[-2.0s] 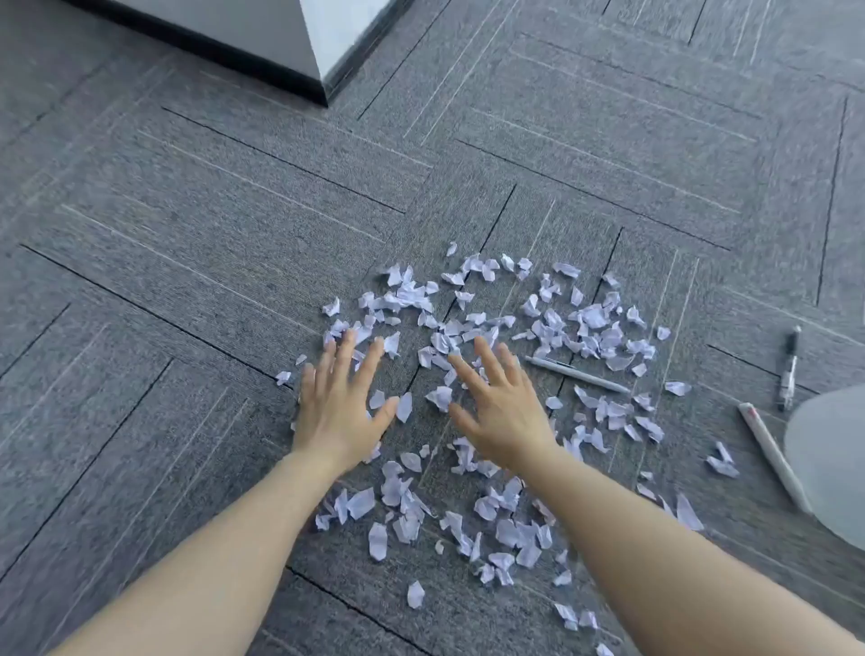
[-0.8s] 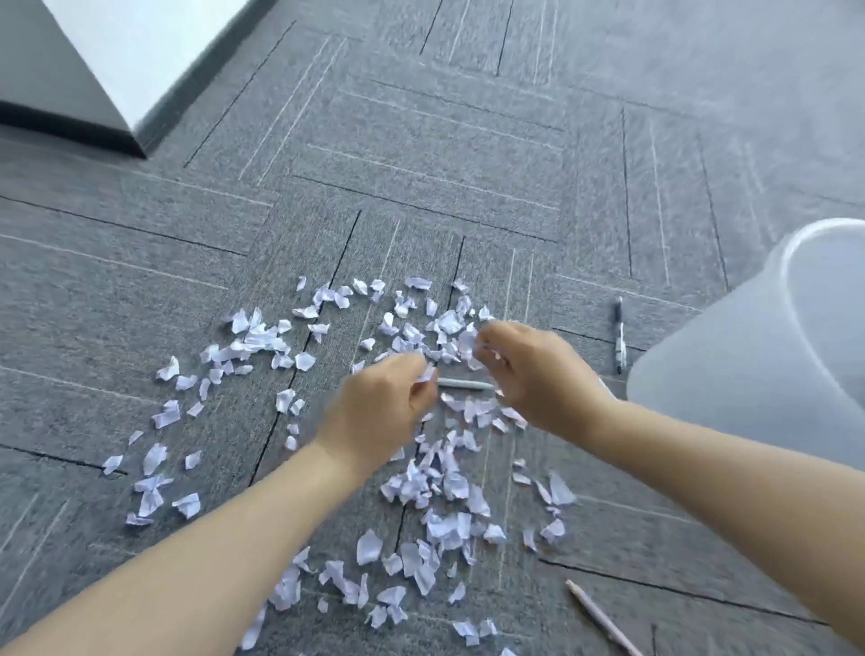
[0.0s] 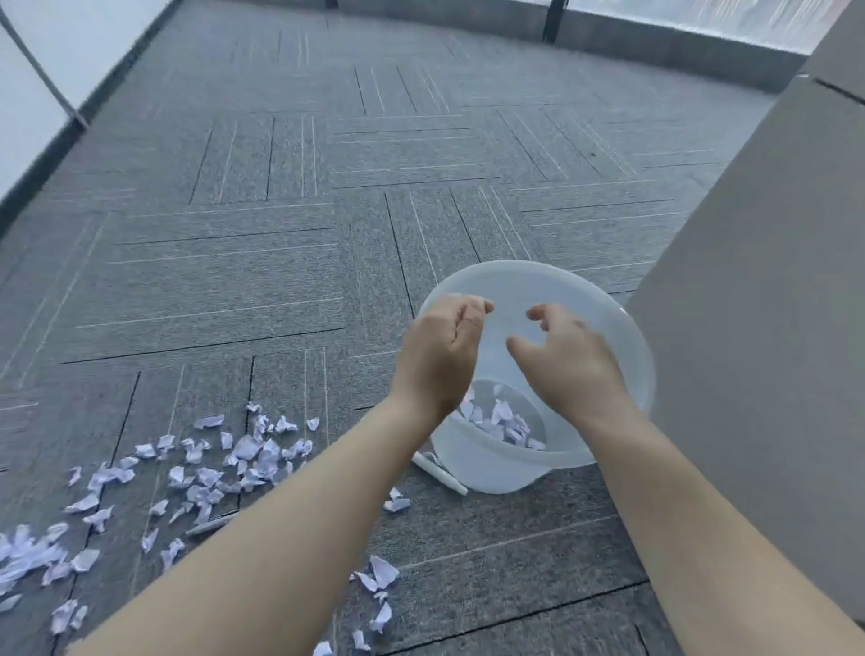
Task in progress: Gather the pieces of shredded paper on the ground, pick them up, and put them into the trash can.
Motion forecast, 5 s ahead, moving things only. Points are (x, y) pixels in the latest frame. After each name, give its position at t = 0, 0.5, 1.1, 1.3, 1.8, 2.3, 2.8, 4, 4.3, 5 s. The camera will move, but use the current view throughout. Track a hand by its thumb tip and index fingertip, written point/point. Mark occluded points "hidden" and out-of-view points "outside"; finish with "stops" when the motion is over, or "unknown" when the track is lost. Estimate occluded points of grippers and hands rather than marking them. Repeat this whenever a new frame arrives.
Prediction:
light blue pen: (212, 523) (212, 523) (212, 523) (201, 549) (200, 537) stops
shredded white paper pieces: (497, 419) (497, 419) (244, 630) outside (247, 632) (378, 379) (490, 427) (242, 479) (288, 523) (300, 601)
left hand: (475, 301)/(493, 313) (277, 566)/(264, 528) (270, 602)/(240, 547) outside/(257, 601) (240, 652)/(232, 655) (342, 377)/(349, 395) (444, 329)/(450, 325) (177, 585)/(134, 546) (191, 594)/(164, 546) outside
right hand: (518, 334)/(528, 309) (332, 526)/(328, 486) (282, 570)/(282, 509) outside/(266, 588) (297, 597)/(284, 595) (409, 365)/(401, 390) (536, 324)/(535, 316) (209, 489)/(192, 470) (274, 541)/(264, 511) (259, 638)/(271, 622)

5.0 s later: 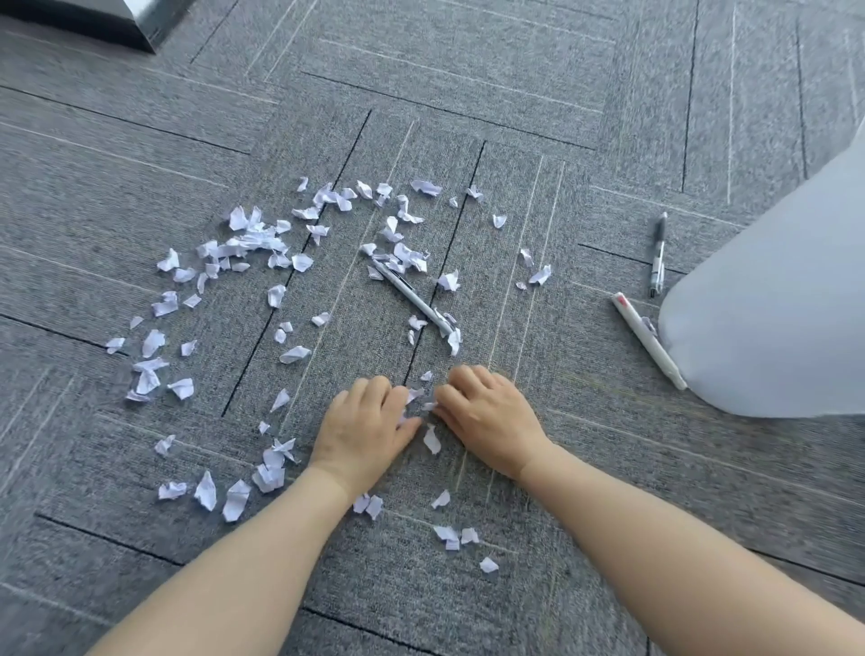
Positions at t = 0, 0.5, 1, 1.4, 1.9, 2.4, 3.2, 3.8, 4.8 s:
shredded white paper pieces: (420, 400) (541, 258) (277, 248) (277, 248) (277, 248) (294, 252) (305, 285) (303, 355) (450, 223)
left hand: (418, 418)/(397, 403) (593, 224)/(585, 254) outside (608, 180)/(609, 207) (288, 313)/(261, 277) (271, 270)/(237, 232) (249, 272)/(229, 227) (236, 349)/(249, 330) (439, 202)/(416, 235)
right hand: (435, 403)/(446, 397) (650, 213)/(650, 250) outside (826, 105)/(781, 123) (403, 264)/(421, 233) (342, 201)/(363, 172) (289, 263)/(286, 230) (276, 329)/(287, 281) (489, 170)/(502, 188)

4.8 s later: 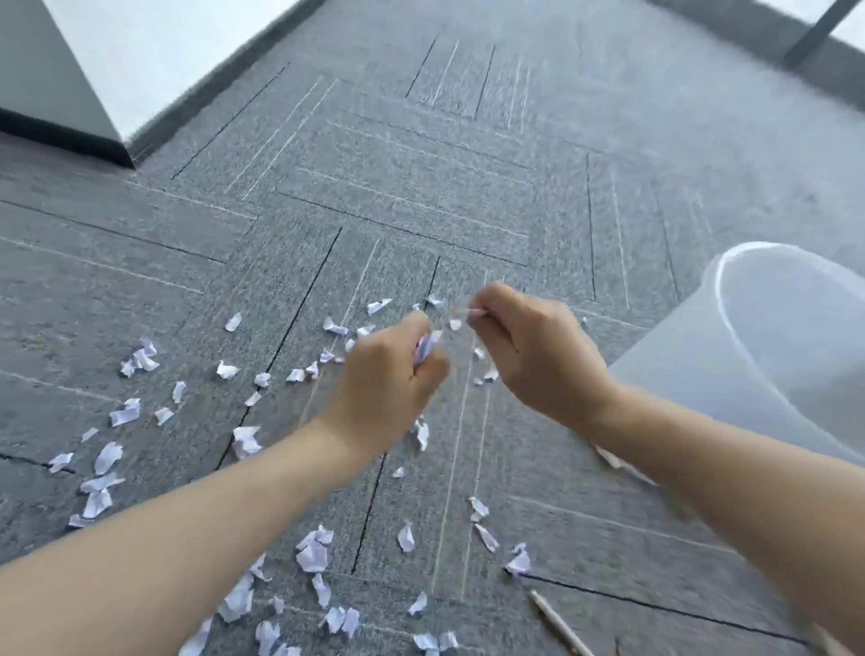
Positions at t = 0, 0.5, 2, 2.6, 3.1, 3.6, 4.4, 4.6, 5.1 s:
shredded white paper pieces: (435, 341) (860, 340) (252, 445) (191, 393) (204, 427) (222, 489) (231, 566) (241, 551) (391, 356)
left hand: (439, 335)/(419, 359) outside/(855, 336) (198, 391)/(179, 359) (138, 395)/(169, 391) (159, 431)/(177, 393) (163, 473)/(194, 470) (226, 587)/(200, 512) (219, 534)/(212, 525) (380, 354)/(374, 382)
right hand: (474, 310)/(482, 321) outside/(855, 368) (269, 411)/(269, 377) (219, 369)/(209, 342) (219, 427)/(205, 408) (241, 493)/(217, 475) (242, 592)/(246, 508) (255, 550)/(249, 524) (423, 333)/(435, 347)

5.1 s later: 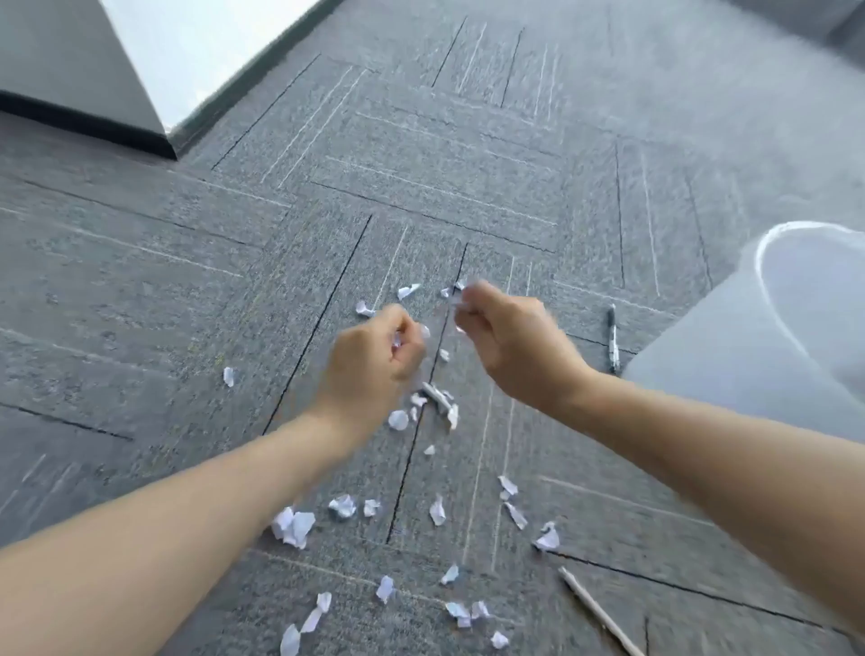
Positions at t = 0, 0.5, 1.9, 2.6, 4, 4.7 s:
light blue pen: (434, 395) (434, 395) (526, 377) (550, 397) stops
shredded white paper pieces: (426, 333) outside (403, 344) (416, 365) (393, 339) (423, 410)
left hand: (416, 330)/(411, 356) outside (402, 378)/(396, 357) (408, 363)/(411, 357) (378, 334)/(367, 296) (418, 390)/(432, 385)
right hand: (458, 310)/(469, 323) outside (530, 394)/(538, 408) (494, 361)/(484, 332) (397, 305)/(393, 281) (447, 386)/(434, 372)

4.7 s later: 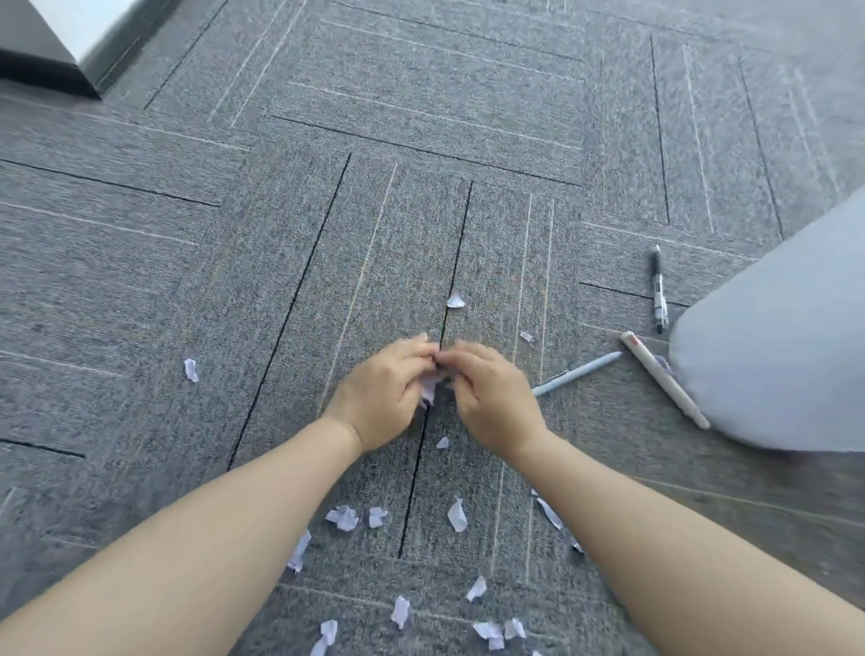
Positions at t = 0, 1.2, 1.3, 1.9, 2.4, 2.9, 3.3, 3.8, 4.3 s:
shredded white paper pieces: (431, 385) (422, 444) (414, 442) outside (488, 509) (488, 509) (452, 508) (425, 515) (389, 514)
left hand: (420, 375)/(438, 365) (417, 467)/(401, 472) (413, 474)/(399, 482) outside outside (457, 442)/(447, 404) (505, 517)/(466, 457) (429, 515)/(437, 517) (412, 553)/(384, 491)
right hand: (457, 367)/(440, 350) (442, 466)/(442, 455) (450, 459)/(441, 454) outside outside (525, 343)/(533, 329) (501, 376)/(511, 383) (478, 435)/(481, 433) (525, 541)/(510, 473)

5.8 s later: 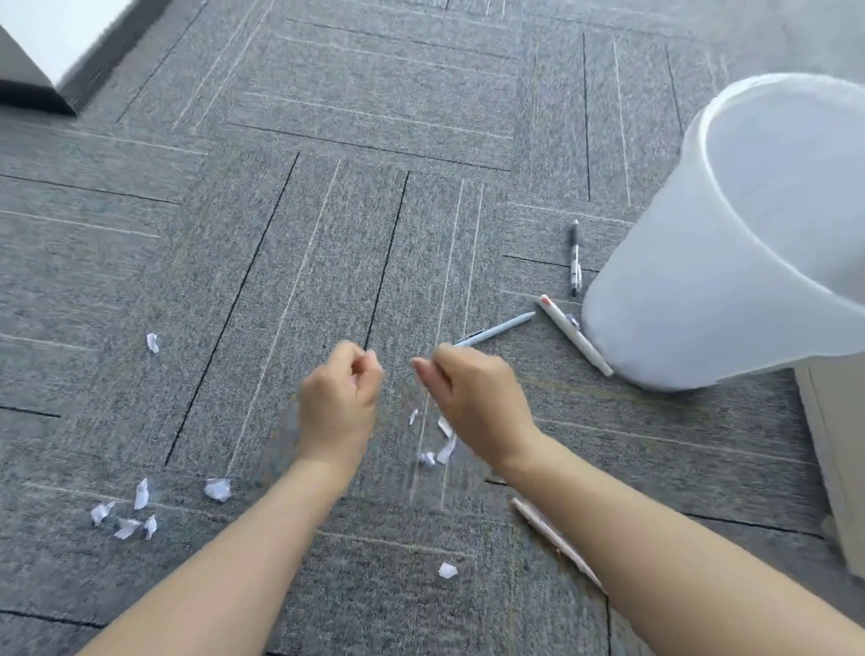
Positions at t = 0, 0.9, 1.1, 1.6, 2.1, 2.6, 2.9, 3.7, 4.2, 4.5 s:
shredded white paper pieces: (385, 372) (468, 443) (468, 443) (455, 415) (479, 463) (453, 448) (431, 449) (307, 473) (300, 481) (314, 471)
left hand: (370, 355)/(368, 383) (598, 201)/(603, 229) (463, 383)/(462, 375) (459, 417)/(452, 393) (455, 464)/(453, 464) (441, 454)/(434, 457) (373, 463)/(371, 471) (279, 464)/(309, 460) (304, 462)/(296, 467) (323, 461)/(313, 468)
right hand: (417, 357)/(444, 385) (741, 191)/(718, 224) (557, 339)/(548, 310) (557, 306)/(551, 311) (497, 464)/(485, 443) (469, 458)/(476, 462) (439, 439)/(446, 430) (410, 413)/(421, 414) (353, 440)/(358, 433) (353, 430)/(359, 434)

